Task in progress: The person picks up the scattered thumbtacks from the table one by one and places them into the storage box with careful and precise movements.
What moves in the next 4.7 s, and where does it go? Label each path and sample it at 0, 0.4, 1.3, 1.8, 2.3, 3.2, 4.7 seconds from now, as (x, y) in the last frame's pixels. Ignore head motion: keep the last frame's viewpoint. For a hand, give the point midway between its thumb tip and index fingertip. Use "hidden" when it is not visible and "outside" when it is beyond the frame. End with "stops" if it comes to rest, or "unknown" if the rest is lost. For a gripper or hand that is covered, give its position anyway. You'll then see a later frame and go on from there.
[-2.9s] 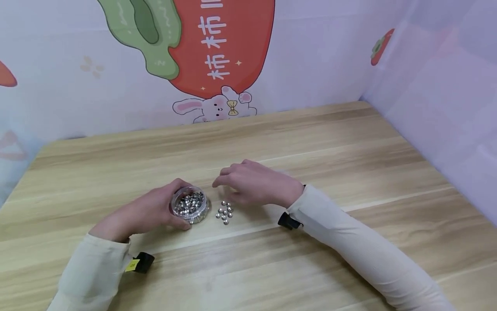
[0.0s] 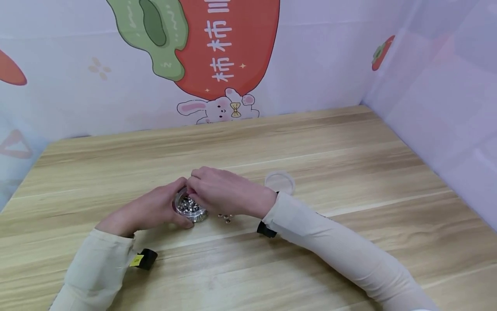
silver thumbtack: hidden hidden hidden hidden (232, 204) (220, 190) hidden
right hand: (185, 197) (176, 195) (207, 185) (220, 197) (228, 203) (219, 187) (172, 200)

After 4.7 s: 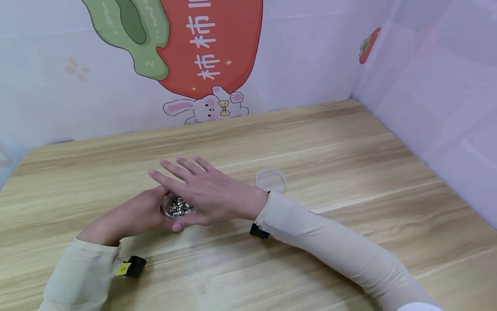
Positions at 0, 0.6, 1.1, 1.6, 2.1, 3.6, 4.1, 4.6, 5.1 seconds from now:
silver thumbtack: (217, 204) (217, 204) (217, 204) (215, 202) (202, 188) hidden hidden hidden hidden
right hand: (156, 203) (189, 185) (212, 198) (215, 199) (201, 186) unknown

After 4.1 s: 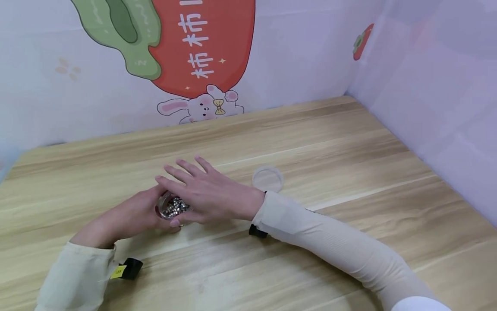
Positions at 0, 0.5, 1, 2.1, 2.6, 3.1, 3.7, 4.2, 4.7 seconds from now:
silver thumbtack: (219, 209) (219, 209) (219, 209) (218, 208) (212, 194) hidden hidden hidden hidden
right hand: (160, 202) (187, 197) (209, 204) (214, 202) (210, 193) (166, 196) (158, 194) (154, 197) (146, 205)

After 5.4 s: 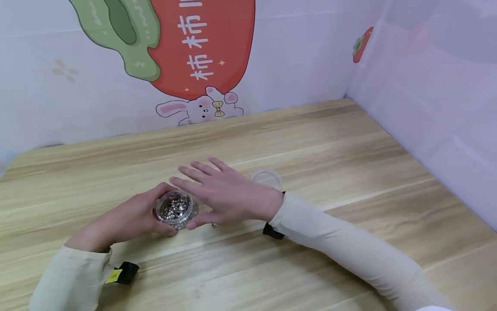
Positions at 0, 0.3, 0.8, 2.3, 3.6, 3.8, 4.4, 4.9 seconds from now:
silver thumbtack: hidden hidden (215, 206) (181, 202) hidden hidden hidden hidden
right hand: (174, 206) (192, 199) (211, 210) (178, 207) (143, 213) (146, 213) (192, 199) (215, 216)

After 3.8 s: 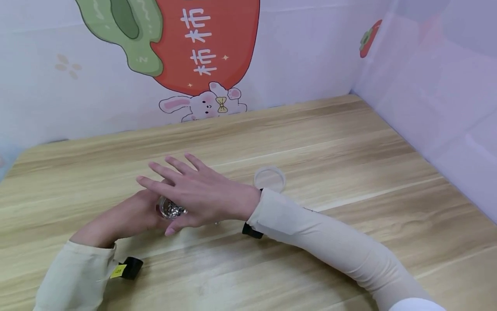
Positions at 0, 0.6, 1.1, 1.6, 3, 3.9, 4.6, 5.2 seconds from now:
right hand: (149, 210) (195, 196) (219, 213) (218, 209) (162, 198) (143, 199) (156, 201) (189, 198)

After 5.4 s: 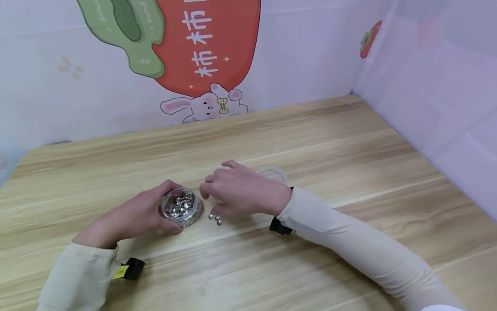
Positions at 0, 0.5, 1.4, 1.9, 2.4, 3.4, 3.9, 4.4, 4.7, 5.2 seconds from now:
silver thumbtack: hidden (215, 212) (210, 196) hidden hidden hidden hidden hidden hidden hidden
right hand: (203, 207) (216, 212) (210, 195) (182, 201) (168, 198) (151, 202) unknown

